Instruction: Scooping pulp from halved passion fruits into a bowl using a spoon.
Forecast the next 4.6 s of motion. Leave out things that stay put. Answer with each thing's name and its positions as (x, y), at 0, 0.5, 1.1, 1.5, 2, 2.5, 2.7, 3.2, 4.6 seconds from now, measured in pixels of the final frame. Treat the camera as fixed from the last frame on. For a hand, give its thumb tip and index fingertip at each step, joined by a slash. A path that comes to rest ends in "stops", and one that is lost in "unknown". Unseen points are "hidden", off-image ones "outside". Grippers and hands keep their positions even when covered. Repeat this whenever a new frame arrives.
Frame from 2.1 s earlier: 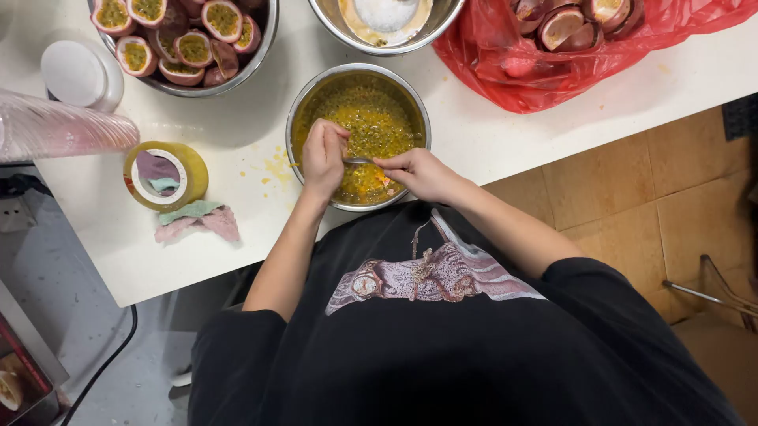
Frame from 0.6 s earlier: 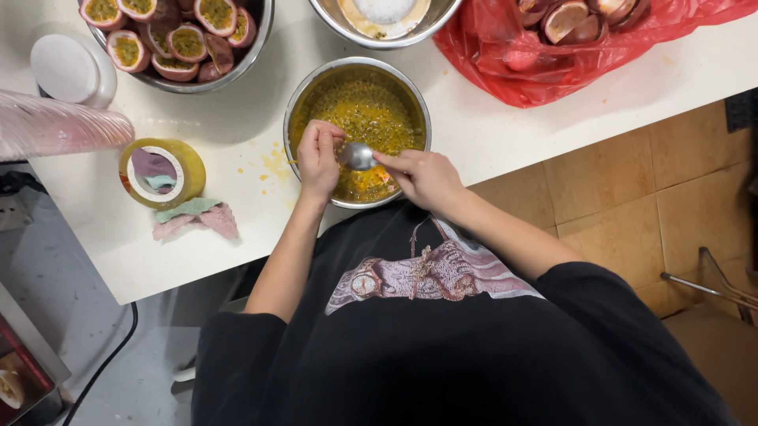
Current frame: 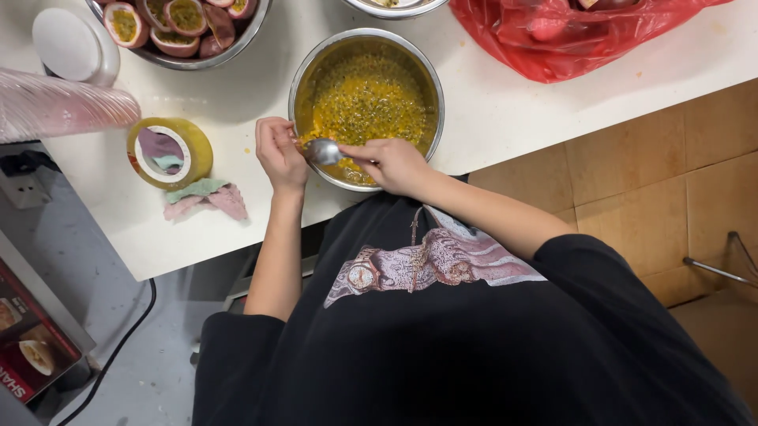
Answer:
left hand: (278, 123)/(289, 128) (265, 125)/(283, 129) (266, 125)/(282, 129) (263, 128)/(282, 129) (269, 122)/(286, 125) (247, 125)/(275, 127) (246, 127)/(274, 127) (268, 122)/(286, 126) (263, 120)/(283, 124)

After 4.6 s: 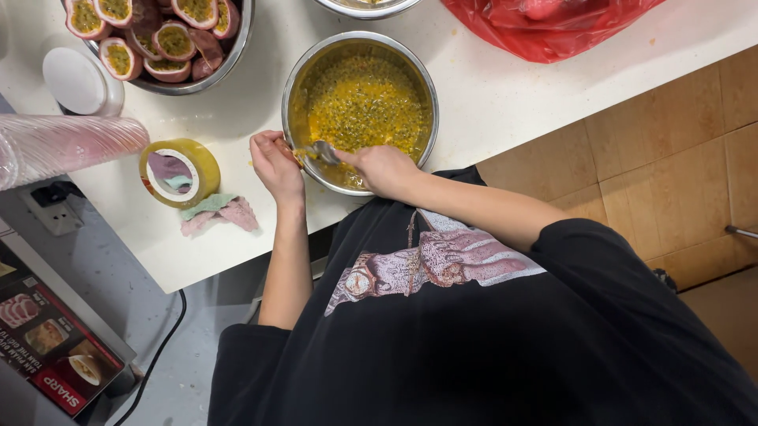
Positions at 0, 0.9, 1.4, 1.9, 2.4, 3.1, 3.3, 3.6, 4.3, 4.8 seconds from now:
metal spoon: (329, 154) (316, 155) (317, 158) (323, 160) (318, 153) (330, 157) (322, 162) (313, 157) (321, 159) (323, 154)
left hand: (259, 136)/(280, 137) (259, 138)/(279, 138) (256, 155)/(281, 143) (258, 152)/(292, 142) (240, 139)/(298, 133) (258, 137)/(297, 138) (247, 135)/(291, 135) (232, 136)/(276, 131) (253, 138)/(299, 139) (288, 130)/(301, 130)

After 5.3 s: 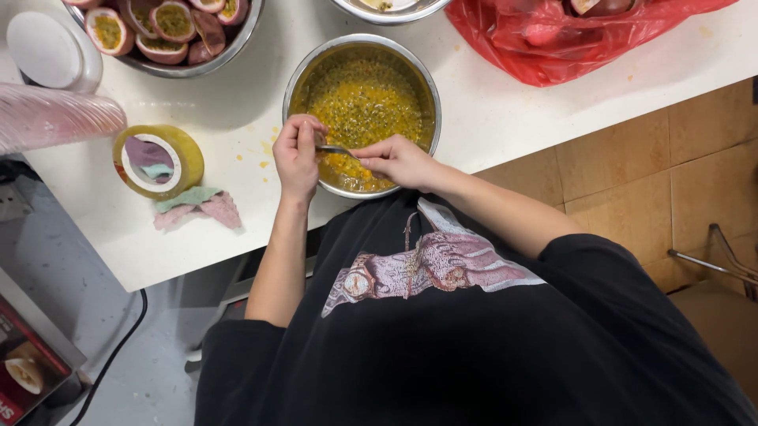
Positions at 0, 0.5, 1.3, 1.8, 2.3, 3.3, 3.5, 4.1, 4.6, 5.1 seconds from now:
metal spoon: (335, 150) (349, 152) (338, 157) (321, 159) (323, 159) (371, 109) (390, 74) outside (577, 59) (399, 59)
passion fruit half: (311, 140) (318, 140) (308, 146) (293, 146) (276, 144) (378, 140) (402, 115) hidden hidden hidden
passion fruit half: hidden hidden hidden hidden hidden outside outside outside outside (236, 128)
left hand: (307, 124)/(318, 129) (318, 124)/(328, 128) (311, 129)/(311, 129) (287, 137)/(289, 126) (273, 140)/(279, 125) (341, 118)/(370, 100) (355, 110)/(376, 85) outside outside (362, 99)/(329, 55)
right hand: (363, 163)/(349, 156) (375, 163)/(357, 160) (369, 165)/(352, 154) (355, 173)/(333, 158) (359, 173)/(337, 162) (378, 171)/(400, 82) (400, 142)/(431, 46) outside (546, 104)/(589, 64) (434, 91)/(428, 76)

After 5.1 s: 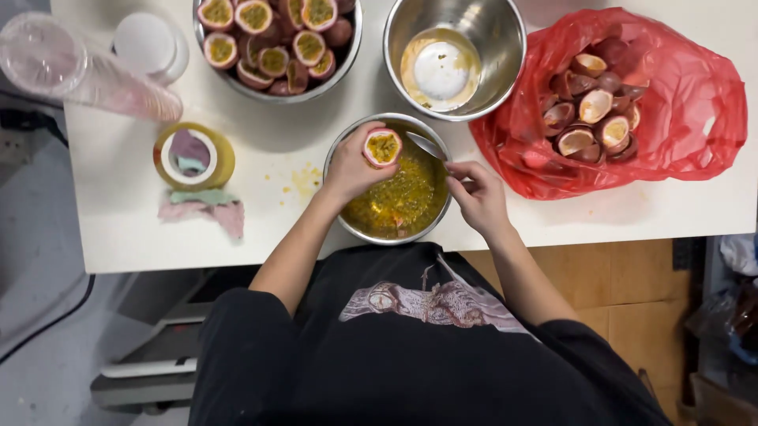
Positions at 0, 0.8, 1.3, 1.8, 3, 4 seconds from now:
metal spoon: (431, 149) (382, 164) (388, 183) (375, 177) (377, 183) (377, 184)
passion fruit half: (381, 147) (343, 175) (357, 187) (361, 181) (362, 183) (361, 174)
left hand: (397, 166)/(385, 126) (379, 179)/(366, 146) (373, 196)/(373, 154) (366, 187)/(369, 157) (367, 205)/(368, 163) (353, 188)/(362, 156)
right hand: (450, 181)/(448, 168) (407, 183)/(402, 177) (414, 196)/(409, 191) (399, 194)/(396, 193) stops

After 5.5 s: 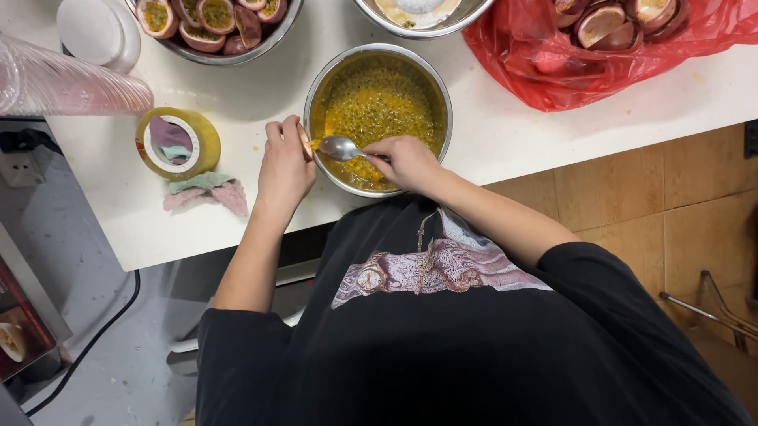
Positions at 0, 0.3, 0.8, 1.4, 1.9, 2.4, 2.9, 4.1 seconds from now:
metal spoon: (345, 149) (335, 150) (336, 148) (381, 134) (501, 112) (544, 125) (494, 112) (387, 128)
passion fruit half: (304, 143) (302, 144) (298, 144) (318, 132) (485, 58) outside stops
passion fruit half: hidden hidden hidden hidden outside outside hidden (357, 134)
left hand: (309, 159)/(295, 118) (307, 162)/(294, 119) (309, 167)/(288, 124) (334, 154)/(312, 113) (480, 81)/(494, 28) outside outside (386, 150)/(362, 93)
right hand: (368, 160)/(364, 153) (357, 163)/(353, 157) (360, 160)/(355, 154) (403, 148)/(400, 141) (513, 140)/(511, 132) (551, 152)/(548, 146) (507, 136)/(505, 129) (426, 145)/(411, 131)

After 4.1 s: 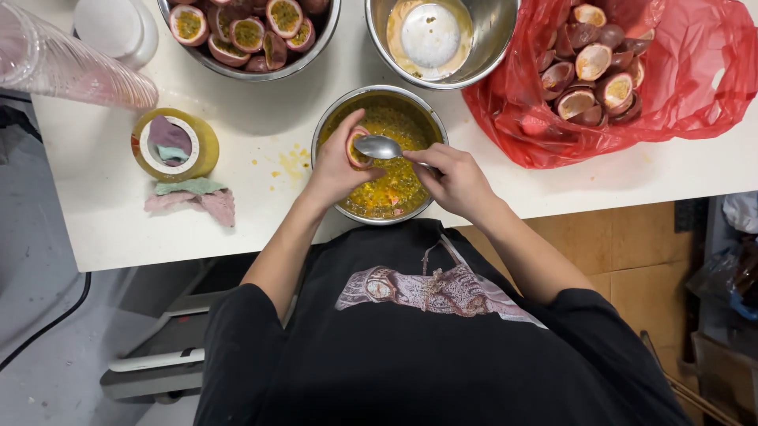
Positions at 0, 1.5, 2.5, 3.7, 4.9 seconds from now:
metal spoon: (384, 148) (387, 156) (386, 162) (341, 189) (412, 151)
passion fruit half: (359, 147) (372, 153) (364, 158) (323, 182) (434, 180)
left hand: (378, 169)/(364, 113) (362, 163)/(372, 140) (362, 174)/(360, 148) (327, 206)/(307, 167) (409, 202)/(412, 151)
right hand: (417, 169)/(406, 154) (413, 174)/(404, 163) (424, 179)/(406, 169) (367, 201)/(357, 195) (404, 204)/(435, 143)

